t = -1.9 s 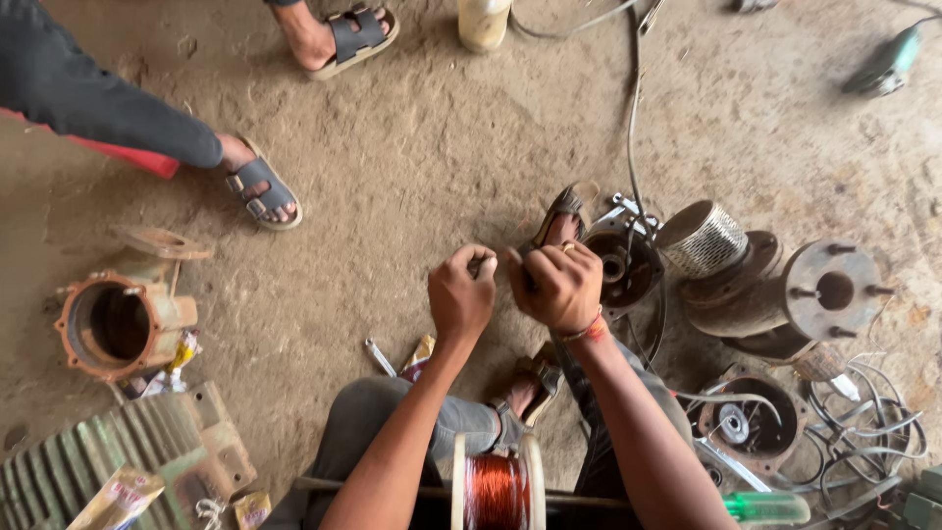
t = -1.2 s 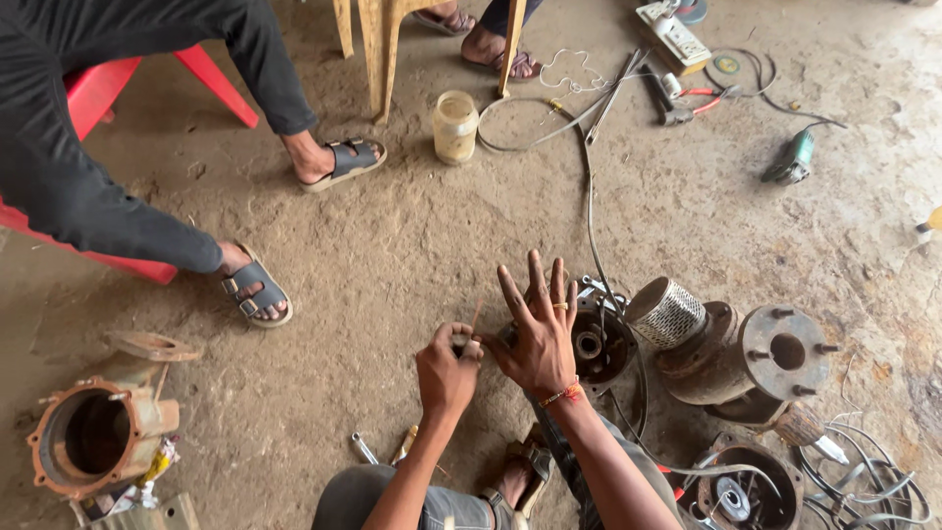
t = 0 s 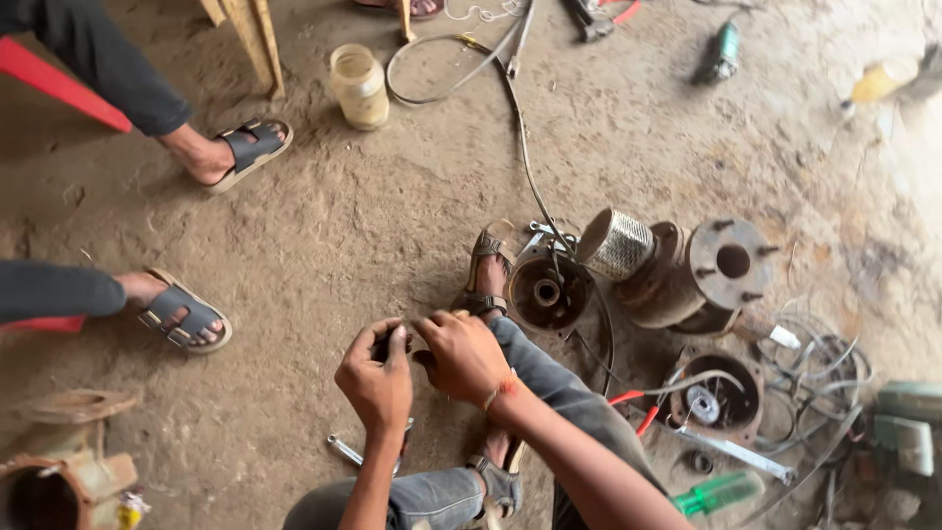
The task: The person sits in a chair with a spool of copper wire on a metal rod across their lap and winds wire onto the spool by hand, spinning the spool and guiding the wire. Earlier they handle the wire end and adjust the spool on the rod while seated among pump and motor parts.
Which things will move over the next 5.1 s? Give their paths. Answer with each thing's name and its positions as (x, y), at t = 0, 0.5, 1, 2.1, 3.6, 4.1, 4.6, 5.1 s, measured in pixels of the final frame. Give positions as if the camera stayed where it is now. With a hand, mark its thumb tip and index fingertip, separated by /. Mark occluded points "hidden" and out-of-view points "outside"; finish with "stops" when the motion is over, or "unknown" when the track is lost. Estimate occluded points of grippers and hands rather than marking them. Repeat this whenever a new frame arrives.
short piece of copper wire: hidden hidden hidden (327, 289) hidden (358, 339) hidden hidden
left hand: (398, 327)/(396, 321) (399, 331)/(385, 315) (408, 330)/(406, 321) (384, 318)/(382, 315) (296, 317)/(292, 313) (297, 315)/(294, 311) (304, 314)/(300, 311) (288, 313)/(289, 313)
right hand: (418, 354)/(414, 320) (409, 352)/(415, 347) (416, 349)/(411, 346) (415, 358)/(399, 350) (416, 377)/(410, 378) (436, 367)/(428, 372) (460, 300)/(451, 297) (470, 301)/(459, 290)

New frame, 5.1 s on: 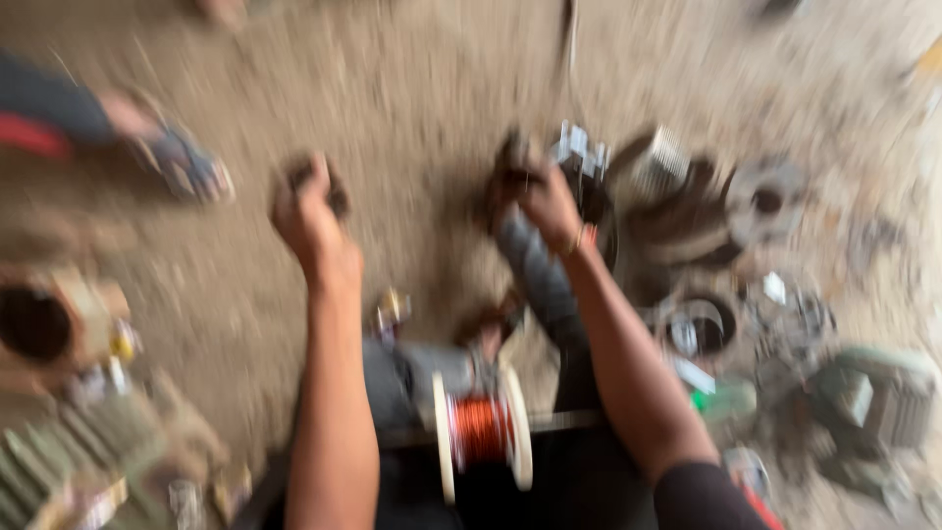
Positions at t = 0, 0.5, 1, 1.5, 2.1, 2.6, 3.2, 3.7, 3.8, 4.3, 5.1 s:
short piece of copper wire: hidden hidden hidden hidden hidden hidden hidden (393, 102) (384, 63) outside hidden
left hand: (315, 161)/(316, 161) (399, 171)/(398, 184) (486, 234)/(460, 216) (469, 240)/(475, 208) (476, 215)/(473, 210) (469, 217)/(474, 219) (474, 202)/(480, 207) (399, 126)/(408, 131) (394, 89)/(402, 95) outside (436, 314)/(429, 307)
right hand: (502, 190)/(492, 176) (520, 163)/(525, 146) (536, 146)/(540, 138) (509, 166)/(511, 139) (506, 156)/(506, 136) (470, 200)/(452, 161) (487, 169)/(497, 123) (457, 193)/(451, 149) (457, 191)/(453, 150) (446, 197)/(448, 170) (447, 207)/(450, 200)

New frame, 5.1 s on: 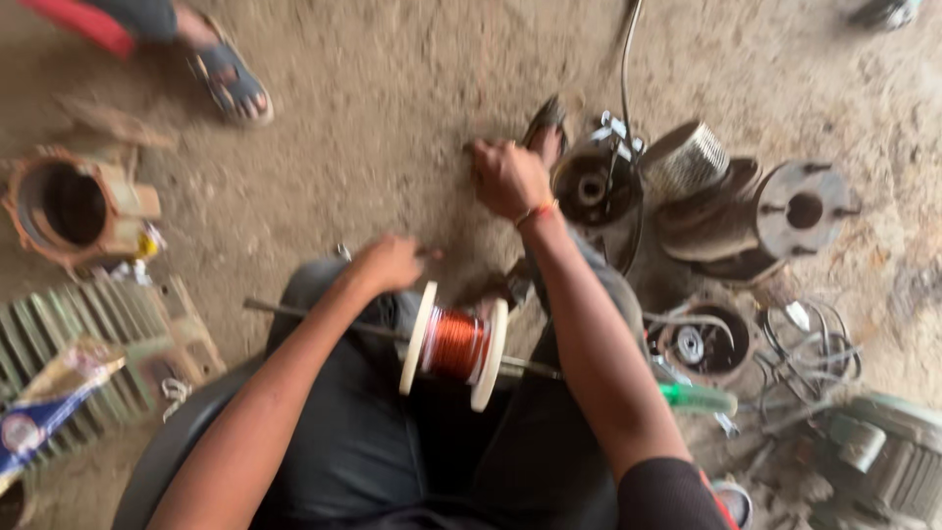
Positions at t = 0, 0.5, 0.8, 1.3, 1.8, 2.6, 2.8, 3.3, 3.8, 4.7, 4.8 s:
left hand: (438, 266)/(434, 259) (401, 260)/(397, 262) (392, 269)/(388, 269) (401, 282)/(393, 276) (386, 267)/(386, 267) (465, 241)/(445, 239) (461, 262)/(454, 261) (508, 312)/(492, 312) (497, 320)/(483, 320) (491, 300)/(470, 292) (490, 299)/(469, 289)
right hand: (466, 156)/(470, 149) (473, 167)/(466, 150) (457, 189)/(453, 169) (447, 222)/(446, 205) (443, 217)/(442, 198) (455, 218)/(451, 209) (442, 241)/(429, 235) (442, 249)/(441, 229) (441, 252)/(440, 240) (456, 236)/(453, 227) (455, 237)/(455, 227)

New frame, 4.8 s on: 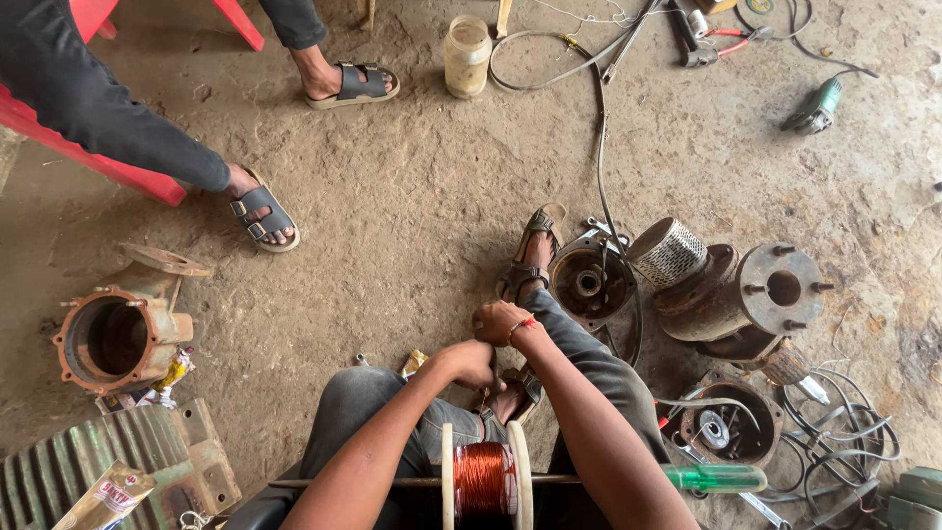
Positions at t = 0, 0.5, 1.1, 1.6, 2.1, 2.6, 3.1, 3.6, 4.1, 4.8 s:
left hand: (507, 395)/(486, 387) (505, 393)/(484, 383) (502, 392)/(479, 375) (505, 379)/(480, 370) (505, 372)/(478, 361) (501, 371)/(478, 357) (502, 366)/(481, 346) (505, 350)/(487, 330) (494, 329)/(479, 316) (496, 308)/(484, 287)
right hand: (469, 337)/(468, 328) (459, 340)/(455, 322) (462, 338)/(460, 330) (460, 333)/(472, 328) (475, 334)/(468, 324) (473, 333)/(471, 325) (469, 320)/(472, 317) (481, 293)/(494, 275) (516, 379)/(525, 376) (532, 387)/(533, 387)

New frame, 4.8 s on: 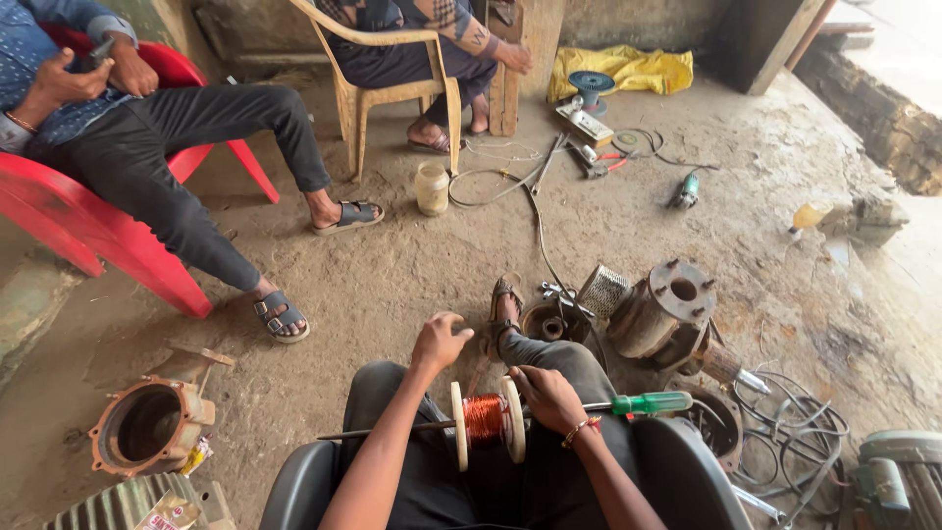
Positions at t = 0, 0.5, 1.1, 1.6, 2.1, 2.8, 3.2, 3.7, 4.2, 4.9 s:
white spool of copper wire: (487, 420) (488, 410) (486, 416) (489, 415) (496, 400) (473, 412) (472, 413) (475, 413) (489, 412) (488, 412)
long screwdriver with green handle: (512, 418) (517, 410) (513, 414) (511, 413) (516, 409) (518, 411) (520, 409) (522, 410) (527, 403) (515, 411)
left hand: (477, 321)/(466, 311) outside/(680, 529) outside outside (510, 466)/(512, 437) (437, 446)/(433, 361) (436, 410)/(429, 369) (430, 405)/(428, 374) (443, 402)/(445, 378) (458, 390)/(435, 362)
right hand: (513, 370)/(516, 379) (516, 363)/(518, 370) (511, 366)/(516, 378) (516, 365)/(521, 373) (519, 358)/(522, 362) (502, 375)/(501, 377) (499, 380)/(494, 368) (499, 390)/(494, 372) (524, 394)/(518, 376) (545, 361)/(531, 364)

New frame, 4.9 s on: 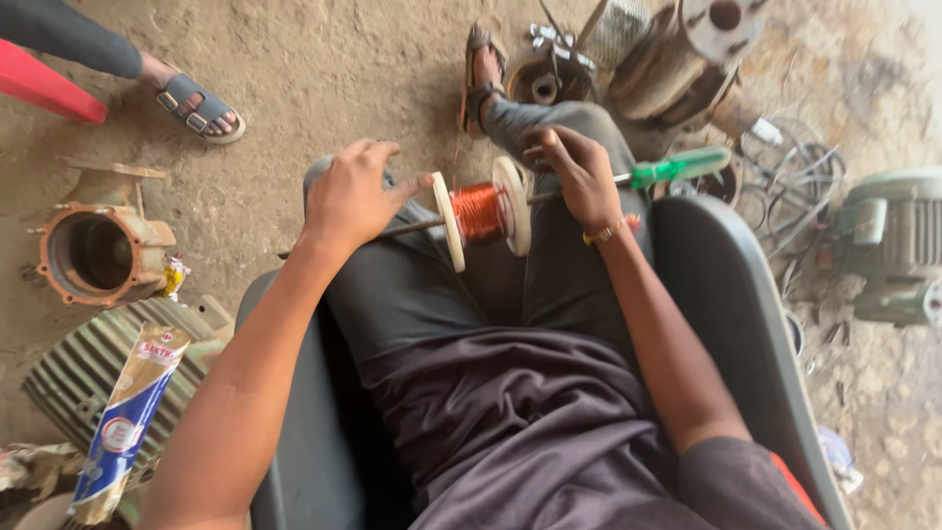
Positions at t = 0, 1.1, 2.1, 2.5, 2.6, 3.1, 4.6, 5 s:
left hand: (439, 187)/(404, 153) (472, 256)/(430, 157) (471, 214)/(436, 150) (471, 224)/(438, 148) (471, 213)/(433, 144) (469, 184)/(441, 160) (467, 195)/(437, 145) (470, 198)/(440, 148)
right hand: (545, 139)/(526, 143) (514, 150)/(499, 146) (515, 144)/(517, 147) (531, 143)/(507, 132) (527, 145)/(509, 131) (523, 138)/(515, 140) (535, 122)/(510, 125) (534, 123)/(511, 127)

